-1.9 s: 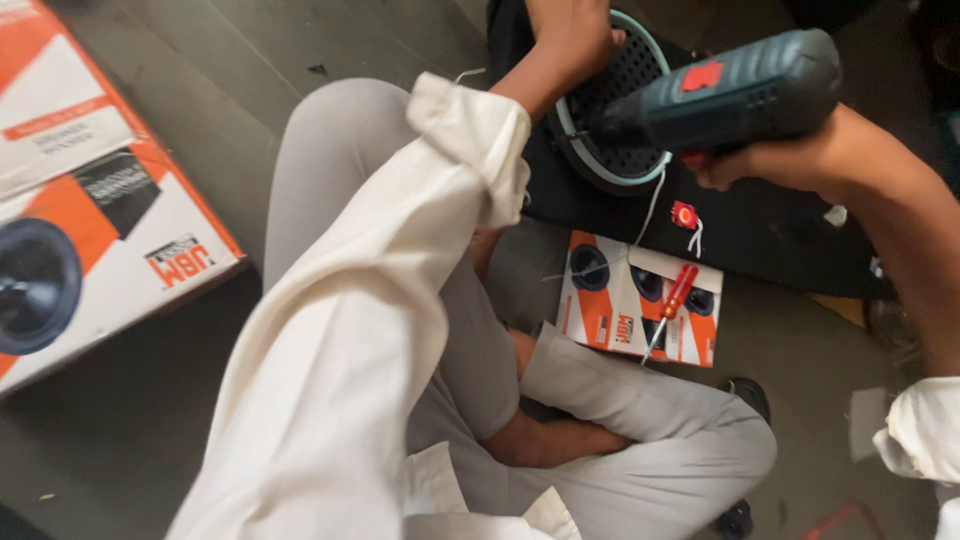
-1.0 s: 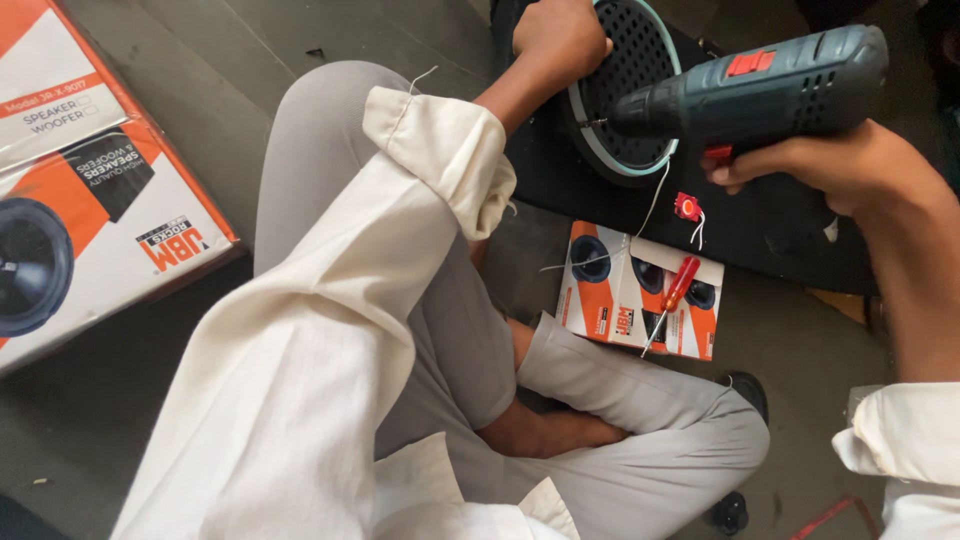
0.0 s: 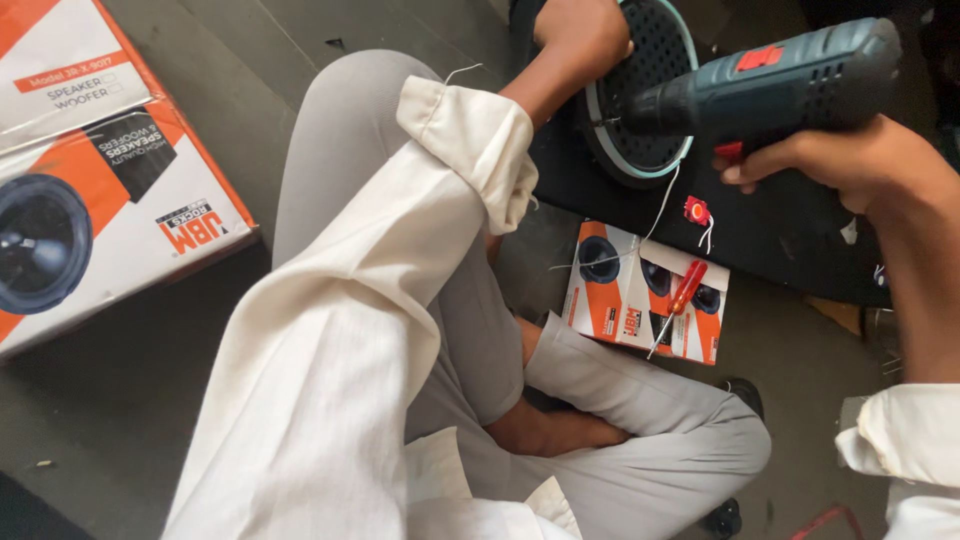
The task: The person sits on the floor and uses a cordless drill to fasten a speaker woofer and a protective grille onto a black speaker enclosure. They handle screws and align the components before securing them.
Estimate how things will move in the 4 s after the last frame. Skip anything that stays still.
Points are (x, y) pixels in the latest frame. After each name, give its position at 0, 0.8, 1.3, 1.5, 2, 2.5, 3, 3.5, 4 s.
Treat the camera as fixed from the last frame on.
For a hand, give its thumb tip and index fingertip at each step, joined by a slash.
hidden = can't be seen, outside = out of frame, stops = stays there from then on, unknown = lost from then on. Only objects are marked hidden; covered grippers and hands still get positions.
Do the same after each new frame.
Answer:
teal cordless drill: (773, 87) (775, 69) (782, 66) (782, 64) (777, 53) (776, 55) (793, 54) (787, 57) (784, 58)
round perforated speaker grille: (641, 87) (640, 87) (643, 87) (642, 86) (642, 82) (645, 87) (661, 84) (651, 88) (652, 88)
left hand: (627, 41)/(603, 25) (630, 32)/(617, 26) (631, 39)/(623, 20) unknown
right hand: (747, 177)/(731, 143) (744, 158)/(728, 128) (741, 157)/(731, 131) (741, 154)/(733, 124) (735, 146)/(729, 117) (733, 147)/(725, 121) (751, 149)/(740, 125) (751, 144)/(743, 137) (749, 148)/(729, 132)

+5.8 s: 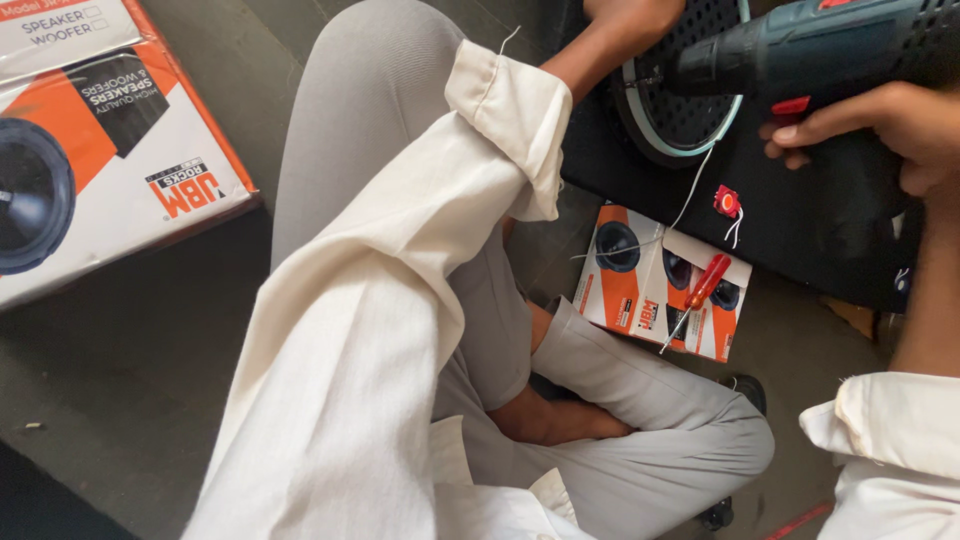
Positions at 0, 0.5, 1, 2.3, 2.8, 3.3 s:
teal cordless drill: (843, 42) (839, 35) (830, 30) (849, 36) (852, 33) (825, 26)
right hand: (787, 137)/(774, 119) (784, 136)/(774, 129) (773, 130)/(766, 119) (790, 140)/(780, 118) (796, 127)/(778, 89) (786, 127)/(779, 109)

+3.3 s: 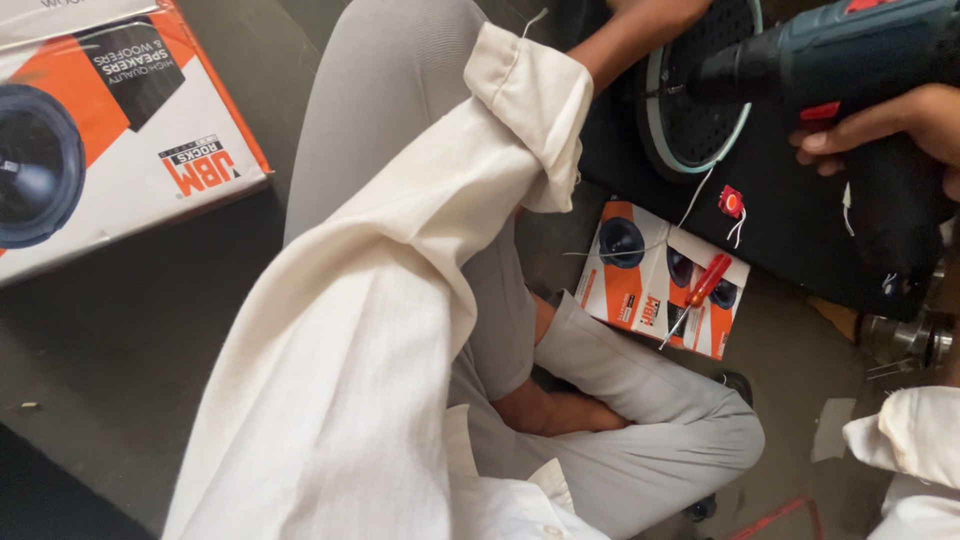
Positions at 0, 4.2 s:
teal cordless drill: (862, 48) (838, 89)
right hand: (812, 145)/(806, 127) (808, 174)/(809, 170)

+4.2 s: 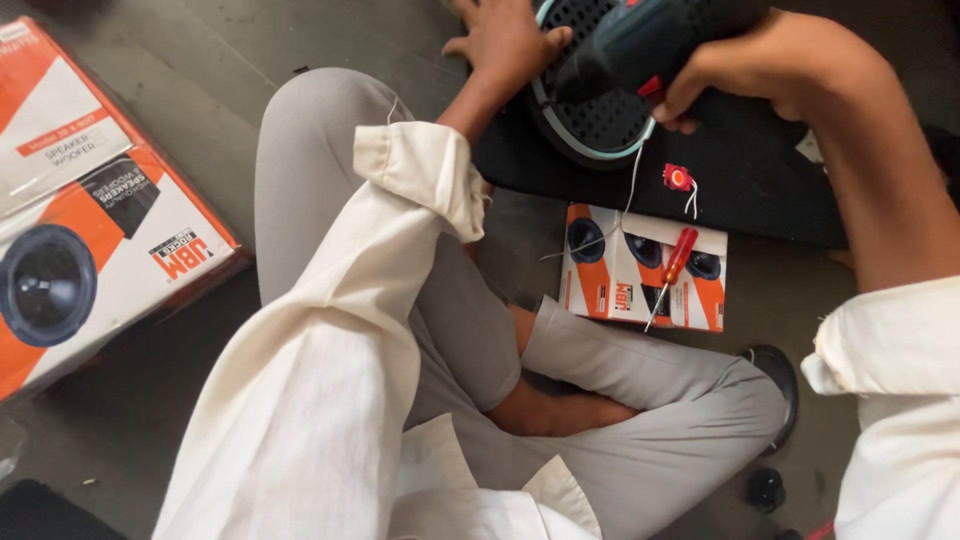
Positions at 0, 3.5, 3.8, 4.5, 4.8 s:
teal cordless drill: (660, 33) (647, 41) (645, 40) (631, 40) (654, 44)

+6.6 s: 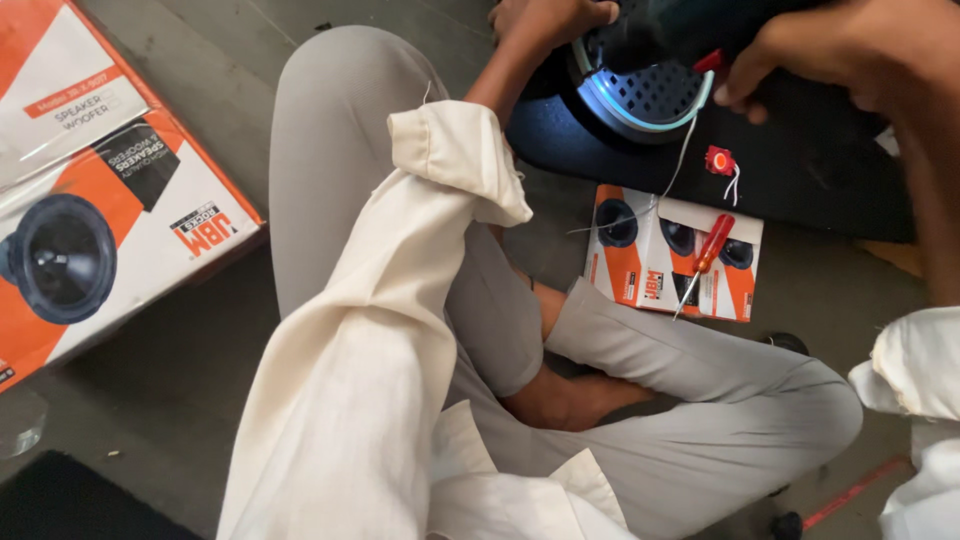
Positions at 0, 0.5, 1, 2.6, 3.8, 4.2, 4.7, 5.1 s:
teal cordless drill: (690, 21) (690, 25) (693, 26) (744, 133) (933, 265) outside (842, 392) (730, 131)
round perforated speaker grille: (643, 60) (643, 62) (643, 64) hidden (755, 88) (736, 224) (730, 252) (730, 252)
right hand: (733, 99)/(748, 101) (732, 93)/(747, 103) (730, 100)/(736, 100) (690, 179)/(704, 141) (873, 307)/(854, 292) (935, 489)/(892, 491) (797, 399)/(821, 368) (706, 184)/(736, 124)

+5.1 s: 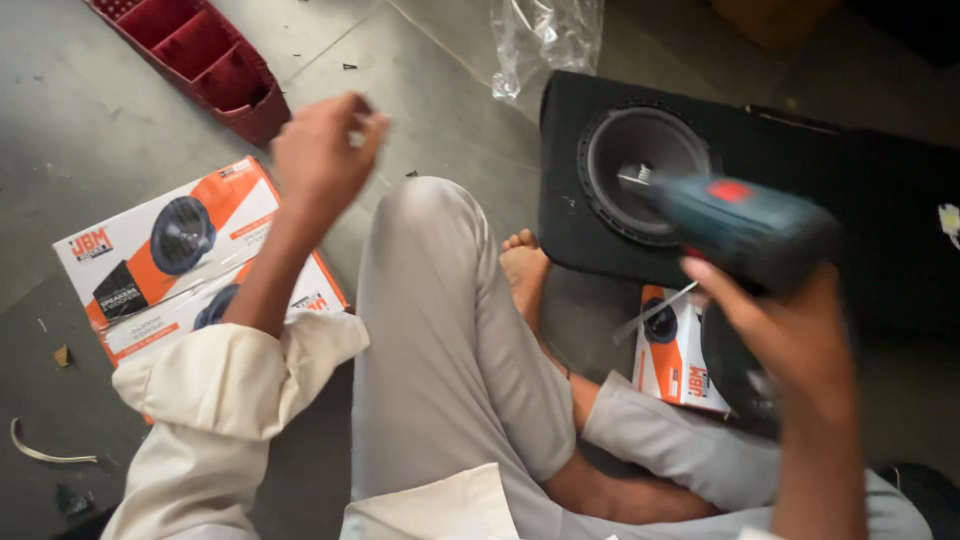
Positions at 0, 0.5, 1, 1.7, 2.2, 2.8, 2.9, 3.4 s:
teal cordless drill: (735, 233) (453, 115) stops
red plastic compartment basket: (202, 57) outside (245, 18) stops
small black screw: hidden hidden hidden hidden (686, 182) (626, 206) stops
left hand: (381, 120)/(368, 121) (290, 43)/(287, 47) (342, 31)/outside (586, 34)/(575, 44) (690, 167)/(682, 178) (579, 153)/(558, 132) (594, 155)/(553, 106) (593, 158)/(550, 110)
right hand: (693, 272)/(712, 225) (450, 128)/(447, 70) (526, 252)/(528, 256) (662, 210)/(663, 201) (694, 185)/(692, 179) (630, 208)/(629, 206) (626, 207)/(626, 205) (621, 204)/(621, 203)

